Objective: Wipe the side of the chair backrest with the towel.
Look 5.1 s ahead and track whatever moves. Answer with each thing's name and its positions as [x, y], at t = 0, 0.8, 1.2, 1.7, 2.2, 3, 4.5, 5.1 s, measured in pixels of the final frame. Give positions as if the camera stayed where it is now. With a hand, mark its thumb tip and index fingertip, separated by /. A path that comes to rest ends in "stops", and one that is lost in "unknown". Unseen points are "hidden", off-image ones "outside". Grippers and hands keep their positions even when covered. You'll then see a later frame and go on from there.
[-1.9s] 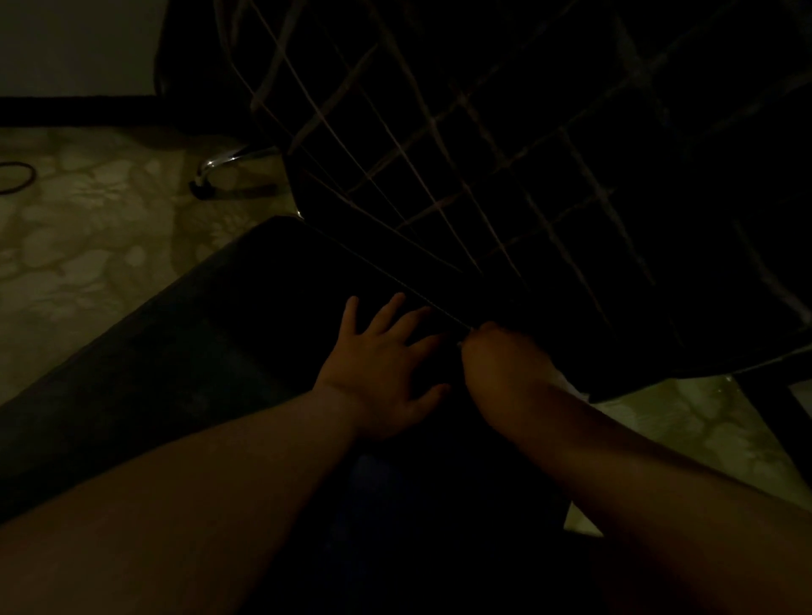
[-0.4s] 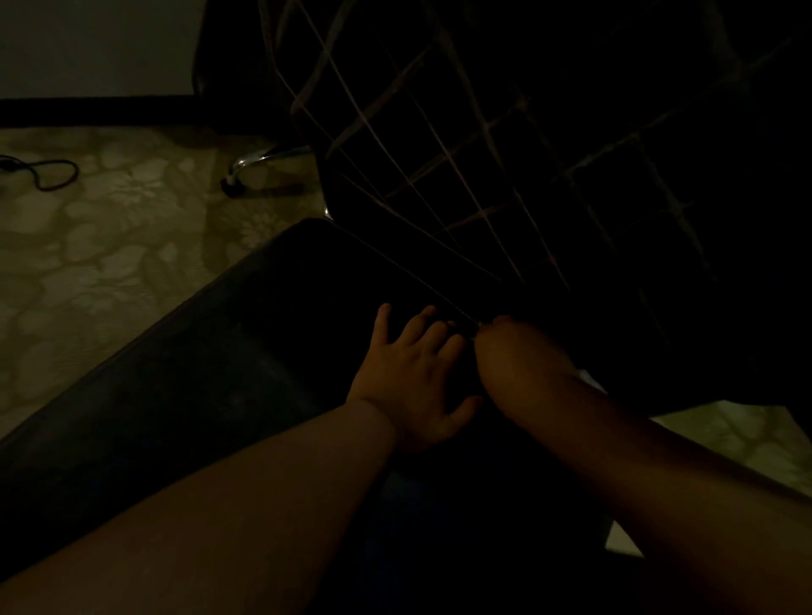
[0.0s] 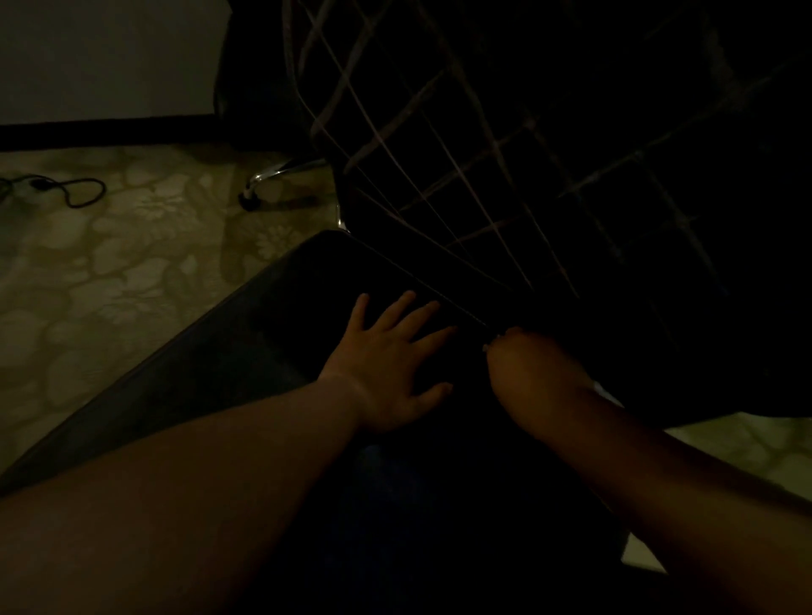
pink towel: [599, 391] [559, 362] [553, 362] [519, 424] [521, 429] [508, 419] [487, 401] [482, 399]
left hand: [449, 381]/[456, 317] [448, 382]/[434, 334] [448, 384]/[433, 335] [449, 383]/[432, 327] [449, 380]/[432, 316] [410, 338]/[407, 291] [411, 340]/[402, 287] [383, 315]/[388, 269]
right hand: [501, 357]/[500, 364] [472, 334]/[468, 331] [467, 333]/[463, 331] [452, 315]/[452, 315] [448, 316]/[449, 316] [438, 305]/[437, 302] [422, 299]/[423, 290] [415, 291]/[415, 297]

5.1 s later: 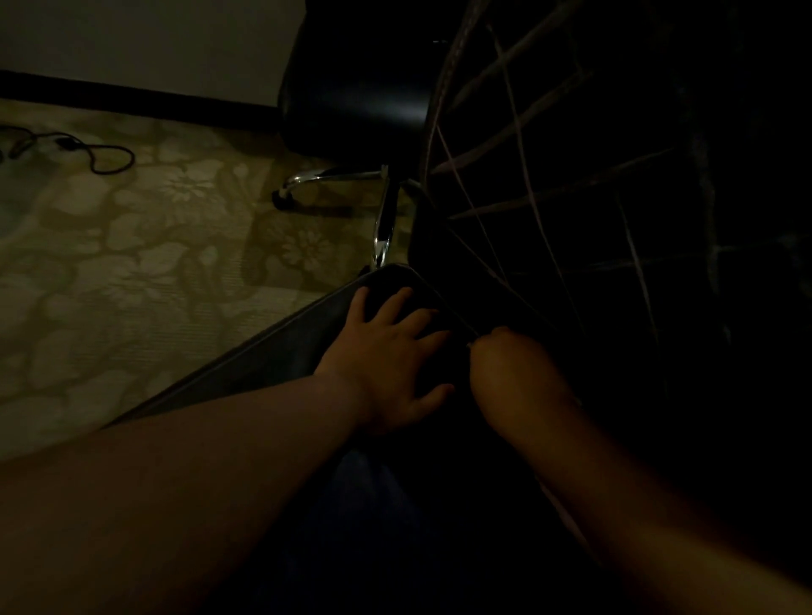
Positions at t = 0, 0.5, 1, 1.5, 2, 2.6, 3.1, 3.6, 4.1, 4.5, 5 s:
pink towel: [553, 500] [563, 398] [552, 388] [554, 388] hidden hidden hidden hidden hidden [457, 378] [547, 416]
left hand: [452, 381]/[455, 323] [452, 382]/[443, 321] [453, 381]/[440, 320] [443, 367]/[442, 309] [415, 349]/[421, 300] [415, 347]/[412, 304] [414, 347]/[407, 300] [412, 348]/[406, 305] [411, 344]/[404, 313] [410, 342]/[408, 307] [377, 458]/[375, 399]
right hand: [486, 355]/[480, 358] [473, 359]/[470, 353] [467, 336]/[462, 335] [464, 332]/[458, 331] [455, 323]/[454, 329] [436, 306]/[431, 308] [426, 294]/[424, 291] [416, 287]/[416, 282] [411, 280]/[409, 276] [405, 271]/[402, 263] [424, 403]/[417, 387]

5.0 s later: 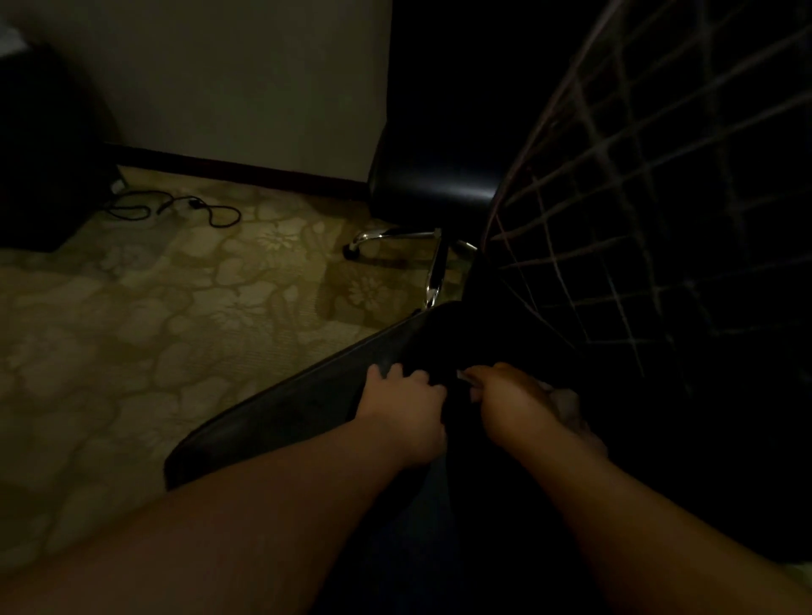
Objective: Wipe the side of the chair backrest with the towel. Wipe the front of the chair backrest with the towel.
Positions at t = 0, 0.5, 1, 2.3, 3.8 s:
pink towel: [566, 408] outside hidden outside outside
left hand: [444, 425]/[440, 390] [663, 611]/[653, 570] unknown
right hand: [476, 393]/[470, 385] [703, 533]/[688, 511] unknown

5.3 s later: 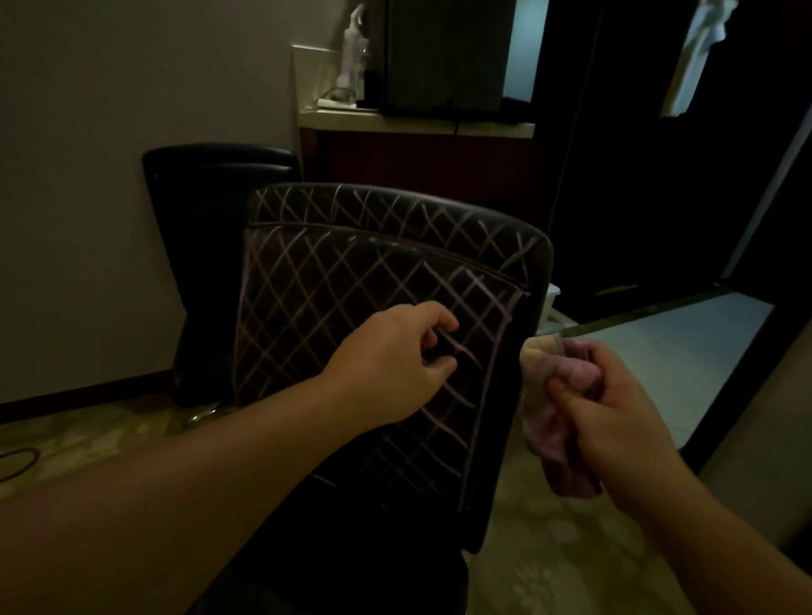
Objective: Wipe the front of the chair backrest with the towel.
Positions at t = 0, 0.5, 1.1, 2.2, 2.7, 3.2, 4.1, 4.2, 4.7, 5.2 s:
pink towel: [558, 408] [582, 256] [554, 227] [538, 259] [502, 206] [485, 232] [483, 246] [477, 246] [470, 241] [394, 225]
black chair with diamond-stitched backrest: [368, 450] [386, 405] [391, 407] [395, 414] [377, 405] [369, 406] [352, 405] [355, 409] [356, 403] [279, 409]
left hand: [457, 356]/[459, 320] [491, 225]/[513, 180] [484, 222]/[504, 203] [464, 236]/[500, 200] [434, 228]/[463, 193] [427, 227]/[452, 191] [432, 212]/[457, 186] [428, 214]/[458, 185] [425, 219]/[446, 188] [349, 199]/[359, 195]
right hand: [550, 373]/[546, 351] [556, 256]/[566, 236] [536, 216]/[535, 206] [528, 253]/[529, 241] [489, 199]/[494, 194] [480, 222]/[477, 211] [475, 241]/[476, 224] [468, 243]/[469, 227] [460, 235]/[463, 225] [388, 218]/[388, 213]

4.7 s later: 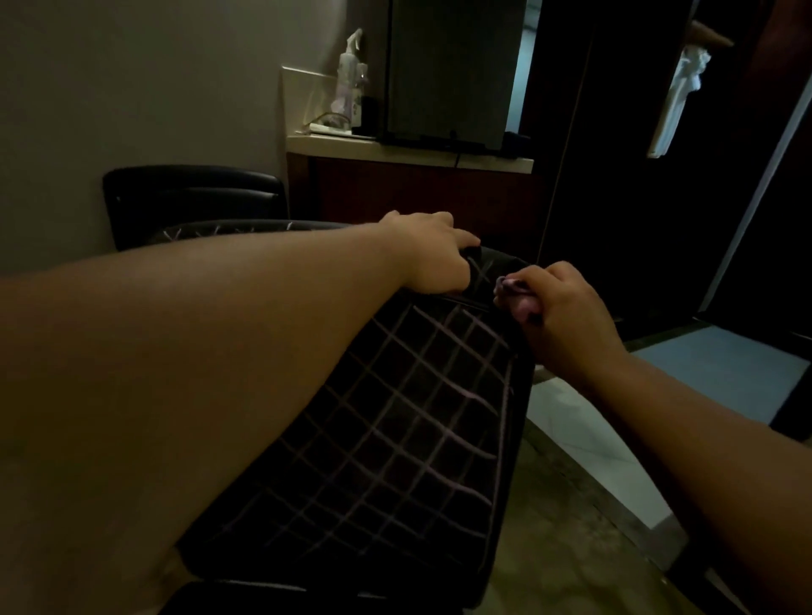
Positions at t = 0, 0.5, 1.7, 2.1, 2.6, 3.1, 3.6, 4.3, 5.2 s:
pink towel: [518, 302] [419, 278] [433, 245] [414, 251] [400, 270] [393, 264] [386, 263] [365, 243] [364, 265]
black chair with diamond-stitched backrest: [355, 488] [251, 491] [249, 467] [248, 470] [243, 479] stops
left hand: [464, 274]/[484, 234] [363, 245]/[372, 239] [343, 247]/[375, 203] [324, 239]/[340, 220] [321, 247]/[339, 215] [317, 247]/[339, 216] [313, 250]/[336, 214] [291, 253]/[328, 207] [262, 247]/[287, 207]
right hand: [506, 294]/[506, 281] [412, 270]/[410, 263] [425, 239]/[431, 234] [408, 246]/[416, 244] [397, 269]/[399, 260] [387, 262]/[391, 254] [376, 278]/[380, 254] [359, 241]/[363, 231] [360, 261]/[361, 258]

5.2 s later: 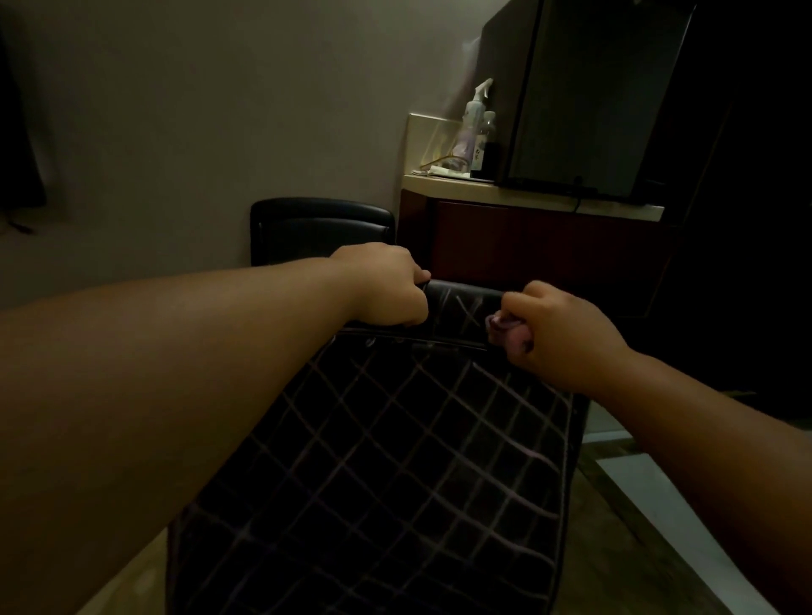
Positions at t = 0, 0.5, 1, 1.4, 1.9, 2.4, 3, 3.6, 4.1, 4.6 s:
pink towel: [510, 334] [494, 305] [484, 291] [474, 298] [470, 309] [453, 312] [451, 286] [442, 317] [436, 303] [421, 279]
black chair with diamond-stitched backrest: [374, 539] [374, 538] [372, 535] [373, 537] [371, 542] [372, 540] [368, 548] [361, 552] [368, 550] [372, 547]
left hand: [415, 306]/[436, 265] [417, 305]/[436, 267] [413, 296]/[435, 267] [412, 299]/[434, 270] [413, 298]/[433, 268] [408, 301]/[431, 265] [368, 295]/[390, 256] [357, 303]/[380, 264] [352, 304]/[378, 262] [349, 306]/[377, 259]
right hand: [505, 328]/[507, 326] [493, 297]/[496, 300] [478, 291]/[485, 286] [469, 300]/[476, 292] [465, 310]/[469, 302] [450, 306]/[450, 305] [443, 297]/[440, 285] [435, 317]/[434, 314] [430, 296]/[430, 295] [414, 279]/[418, 277]

